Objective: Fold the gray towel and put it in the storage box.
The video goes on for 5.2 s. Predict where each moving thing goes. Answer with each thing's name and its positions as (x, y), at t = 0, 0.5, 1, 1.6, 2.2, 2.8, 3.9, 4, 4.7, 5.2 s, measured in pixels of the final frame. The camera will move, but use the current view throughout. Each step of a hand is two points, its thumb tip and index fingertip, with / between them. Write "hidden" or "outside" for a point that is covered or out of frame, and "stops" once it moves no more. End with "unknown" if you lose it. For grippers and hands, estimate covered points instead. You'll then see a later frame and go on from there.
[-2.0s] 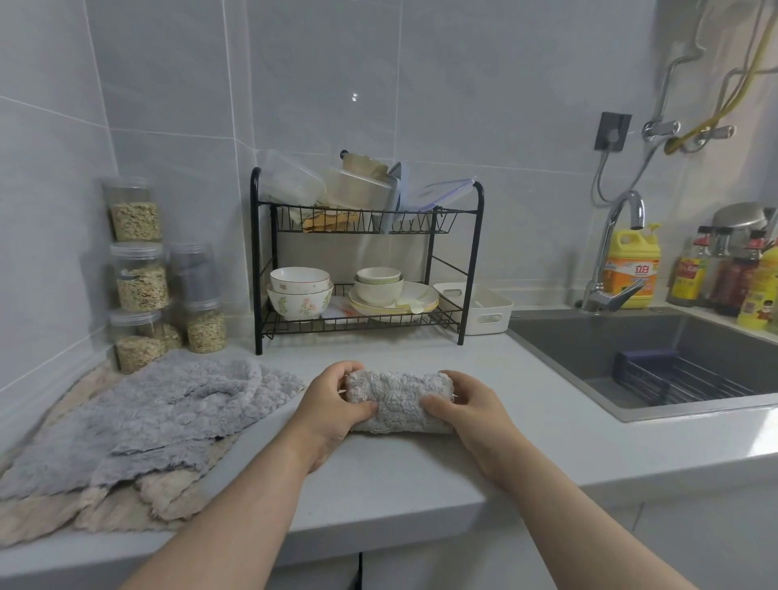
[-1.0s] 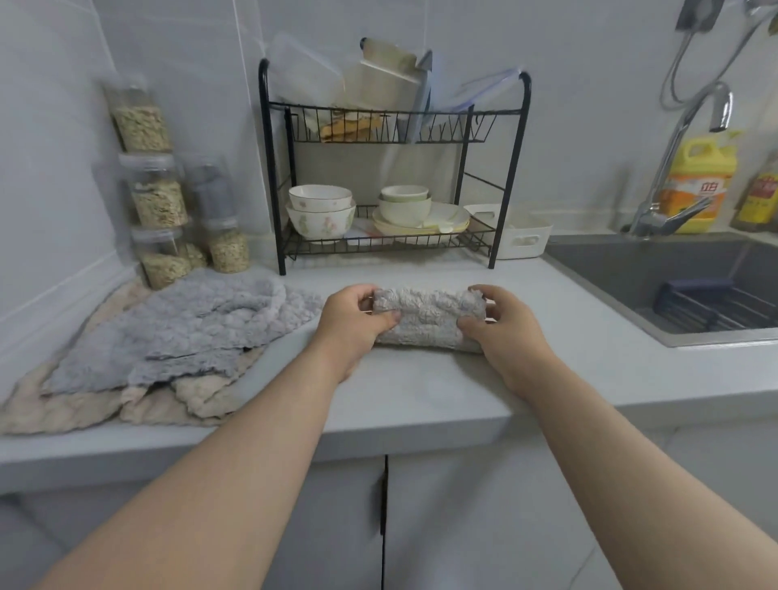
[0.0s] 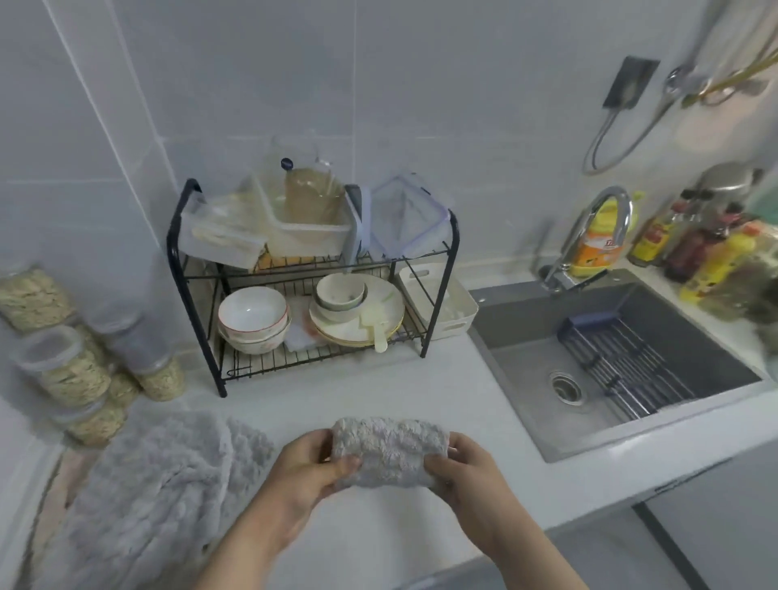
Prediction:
gray textured towel: (389, 453) (717, 363) outside outside outside outside outside outside outside outside
left hand: (365, 468)/(357, 444) (646, 361)/(631, 321) outside outside outside outside outside outside outside outside
right hand: (420, 475)/(422, 462) outside outside outside outside outside outside outside outside outside

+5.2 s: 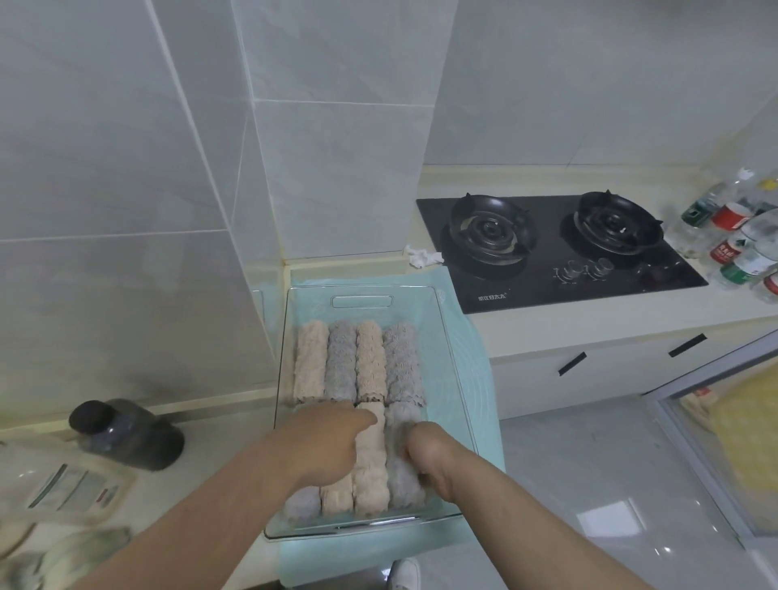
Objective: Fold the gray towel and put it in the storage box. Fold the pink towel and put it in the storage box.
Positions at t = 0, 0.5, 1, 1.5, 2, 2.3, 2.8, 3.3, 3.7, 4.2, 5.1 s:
left hand: (349, 434)/(376, 417) (271, 344)/(287, 331) (187, 425)/(210, 393) unknown
right hand: (413, 446)/(392, 452) (408, 350)/(392, 331) (388, 314)/(364, 305) unknown

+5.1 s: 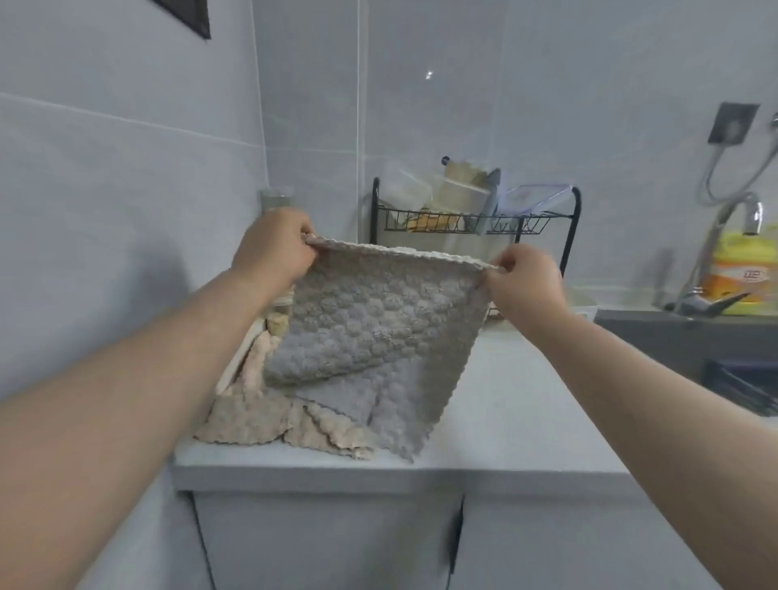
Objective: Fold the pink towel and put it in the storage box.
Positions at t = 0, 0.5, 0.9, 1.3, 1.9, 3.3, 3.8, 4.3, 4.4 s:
gray textured towel: (383, 335) (504, 346) (515, 348) (515, 328) (488, 395) (486, 400) (510, 407) (508, 414) (507, 414)
left hand: (303, 249)/(311, 245) (386, 227)/(387, 224) (427, 253)/(430, 249) (429, 324)/(435, 326) (481, 433)/(448, 385) (413, 333)/(415, 335) (416, 382)/(423, 381) (410, 434)/(418, 435) (415, 436)/(420, 441)
right hand: (498, 275)/(490, 277) (650, 241)/(662, 234) (611, 266)/(617, 263) (602, 328)/(615, 324) (540, 426)/(546, 400) (544, 332)/(539, 339) (601, 403)/(594, 404) (614, 454)/(603, 450) (614, 458)/(613, 460)

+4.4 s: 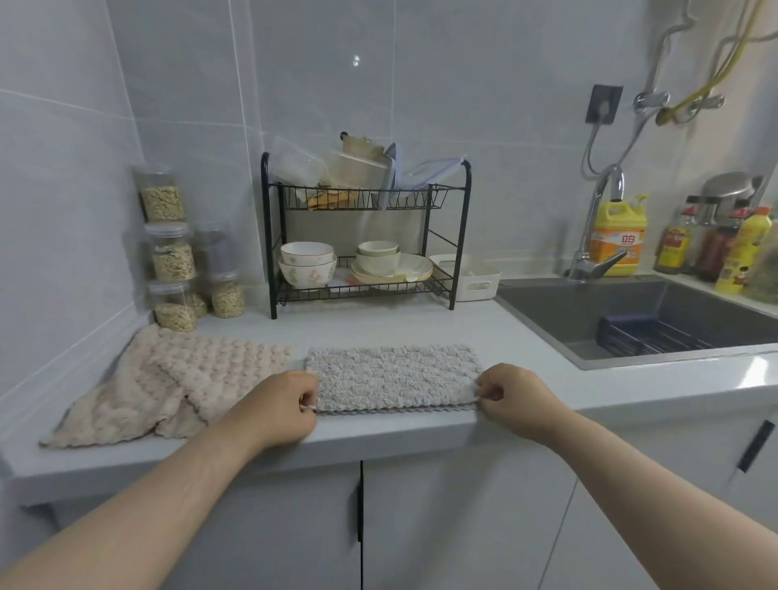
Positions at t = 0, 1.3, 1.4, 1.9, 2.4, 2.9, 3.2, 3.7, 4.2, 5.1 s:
gray textured towel: (391, 377) (427, 374) (431, 374) (458, 368) (441, 362) (435, 359) (427, 369) (397, 348) (375, 344) (383, 355)
left hand: (303, 411)/(305, 414) (417, 394)/(402, 352) (419, 396)/(403, 353) (384, 348)/(375, 327) (312, 360)/(305, 366) (311, 361)/(305, 367) (313, 361)/(306, 363) (379, 349)/(382, 337) (365, 366)/(370, 341) (346, 350)/(358, 336)
right hand: (492, 406)/(488, 408) (487, 364)/(469, 346) (485, 362)/(473, 351) (519, 315)/(519, 315) (393, 361)/(397, 360) (387, 365)/(383, 369) (451, 360)/(470, 377) (416, 331)/(416, 317) (389, 346)/(390, 347) (417, 361)/(400, 349)

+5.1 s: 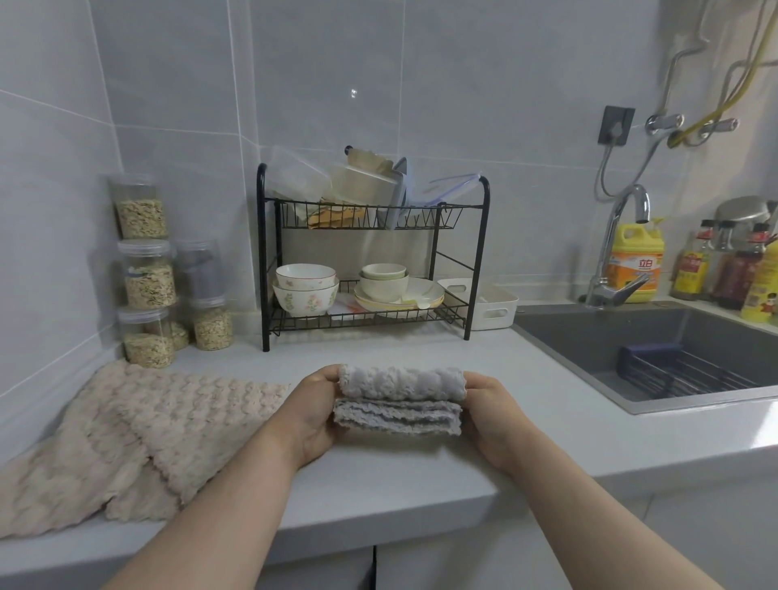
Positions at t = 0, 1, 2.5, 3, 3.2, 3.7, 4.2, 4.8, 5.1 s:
gray textured towel: (400, 399) (403, 393) (412, 374) (756, 111) outside hidden outside outside outside
left hand: (354, 393)/(369, 376) (373, 391)/(357, 371) (374, 367)/(370, 334) (687, 115)/(665, 98) outside unknown
right hand: (441, 406)/(421, 392) (437, 398)/(437, 373) (451, 367)/(454, 358) outside outside unknown

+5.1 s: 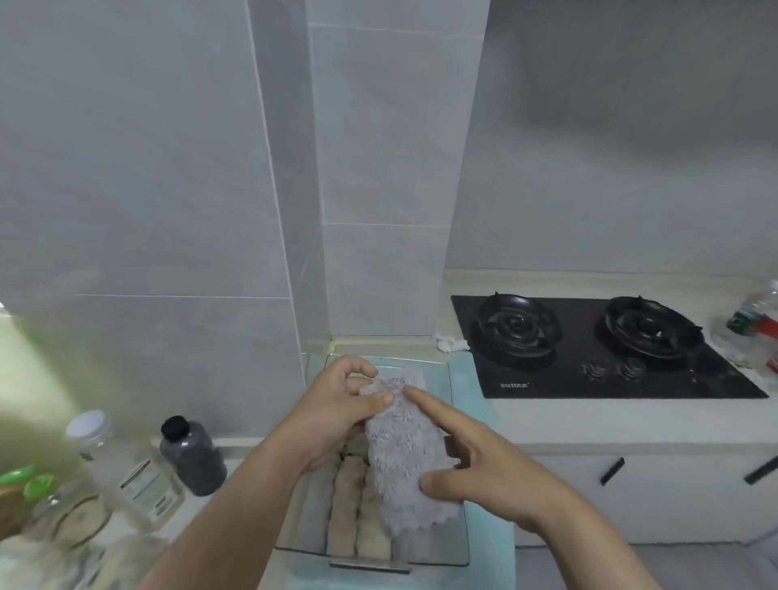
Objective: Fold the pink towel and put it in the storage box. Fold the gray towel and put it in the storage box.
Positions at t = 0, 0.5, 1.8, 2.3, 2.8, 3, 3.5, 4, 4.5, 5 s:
gray textured towel: (407, 454) (479, 400) (422, 407) (420, 408) (425, 435) (423, 434) (425, 432) (425, 432) hidden hidden
left hand: (392, 395)/(378, 376) (408, 419)/(407, 433) (402, 451)/(403, 409) (376, 435)/(383, 415) (392, 455)/(406, 429) (392, 447)/(407, 428) (354, 338)/(361, 325) (358, 373)/(351, 348) outside unknown
right hand: (419, 476)/(402, 391) (481, 424)/(473, 377) (419, 436)/(422, 416) (415, 439)/(414, 430) (419, 403)/(420, 401) (423, 403)/(419, 407) (392, 347)/(397, 328) (449, 355)/(423, 351) (423, 508)/(366, 503) unknown

